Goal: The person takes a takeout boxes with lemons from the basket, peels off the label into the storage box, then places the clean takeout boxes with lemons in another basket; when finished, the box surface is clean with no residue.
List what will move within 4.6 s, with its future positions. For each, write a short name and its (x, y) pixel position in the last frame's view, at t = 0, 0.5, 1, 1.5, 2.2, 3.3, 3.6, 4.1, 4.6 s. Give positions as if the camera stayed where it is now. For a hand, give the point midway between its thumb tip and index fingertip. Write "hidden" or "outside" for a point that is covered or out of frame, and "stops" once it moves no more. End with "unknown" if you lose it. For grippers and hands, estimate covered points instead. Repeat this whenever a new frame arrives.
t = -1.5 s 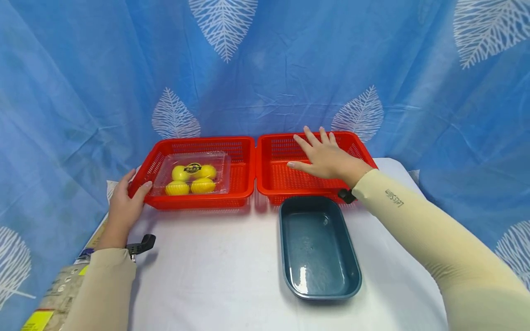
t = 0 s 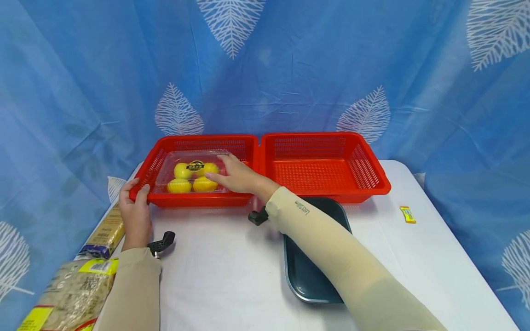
clear plastic takeout box of lemons: (194, 172) (194, 172) (194, 172) (194, 172) (193, 171) (197, 162) (192, 163) (191, 173) (195, 199)
black and gold label sticker: (195, 165) (195, 166) (195, 166) (195, 166) (195, 163) (199, 153) (195, 152) (193, 161) (198, 187)
right hand: (214, 165) (220, 161) (219, 161) (219, 164) (219, 164) (225, 153) (224, 152) (227, 161) (236, 182)

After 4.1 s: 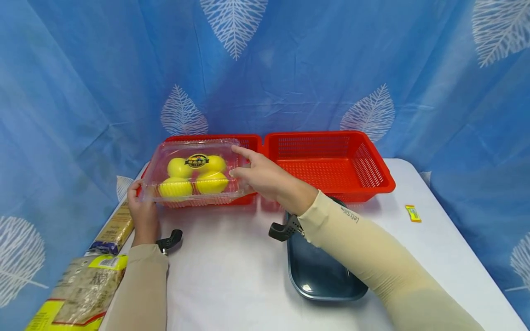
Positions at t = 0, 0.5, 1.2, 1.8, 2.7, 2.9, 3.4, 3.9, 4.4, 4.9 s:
clear plastic takeout box of lemons: (195, 172) (200, 198) (214, 233) (229, 246) (228, 246) stops
black and gold label sticker: (197, 161) (202, 186) (214, 218) (227, 233) stops
left hand: (149, 181) (150, 181) (148, 182) (147, 181) (147, 180) (148, 180) (145, 178) (154, 174) (180, 223) (193, 239)
right hand: (230, 160) (239, 181) (253, 208) (263, 224) (259, 232) stops

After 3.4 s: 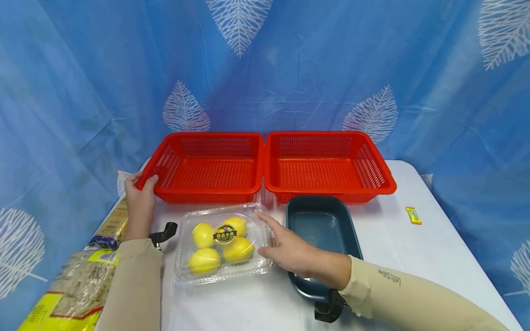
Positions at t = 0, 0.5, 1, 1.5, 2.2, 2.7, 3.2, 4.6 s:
black and gold label sticker: (224, 234) (225, 235) (224, 235) (225, 234) (225, 234) (226, 231) (225, 231) (262, 234)
left hand: (146, 174) (155, 170) (180, 220) (192, 236) (196, 232) (197, 231) unknown
right hand: (258, 234) (257, 234) (257, 234) (257, 233) (250, 219) (226, 225) (228, 234) (269, 230)

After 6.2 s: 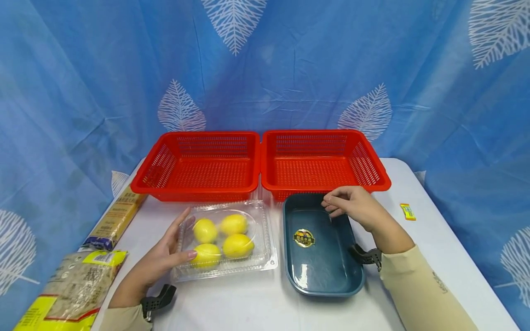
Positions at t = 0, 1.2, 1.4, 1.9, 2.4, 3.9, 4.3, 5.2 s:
clear plastic takeout box of lemons: (224, 240) (224, 240) (224, 240) (224, 240) (229, 237) (216, 226) (227, 203) (274, 167)
left hand: (195, 231) (194, 232) (194, 231) (194, 230) (197, 224) (169, 214) (179, 189) (235, 152)
right hand: (327, 201) (365, 183) stops

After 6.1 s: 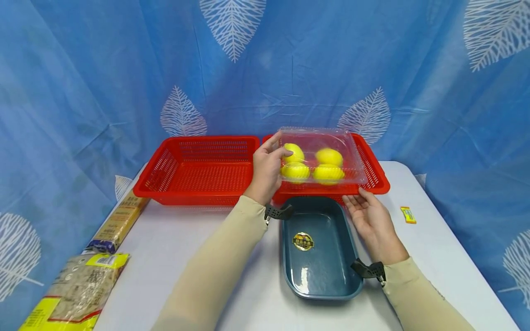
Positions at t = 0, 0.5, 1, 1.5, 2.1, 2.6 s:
clear plastic takeout box of lemons: (317, 157) (322, 160) (316, 165) (314, 166) (317, 169) (316, 170)
left hand: (287, 139) (294, 140) (295, 144) (294, 147) (294, 156) (291, 155)

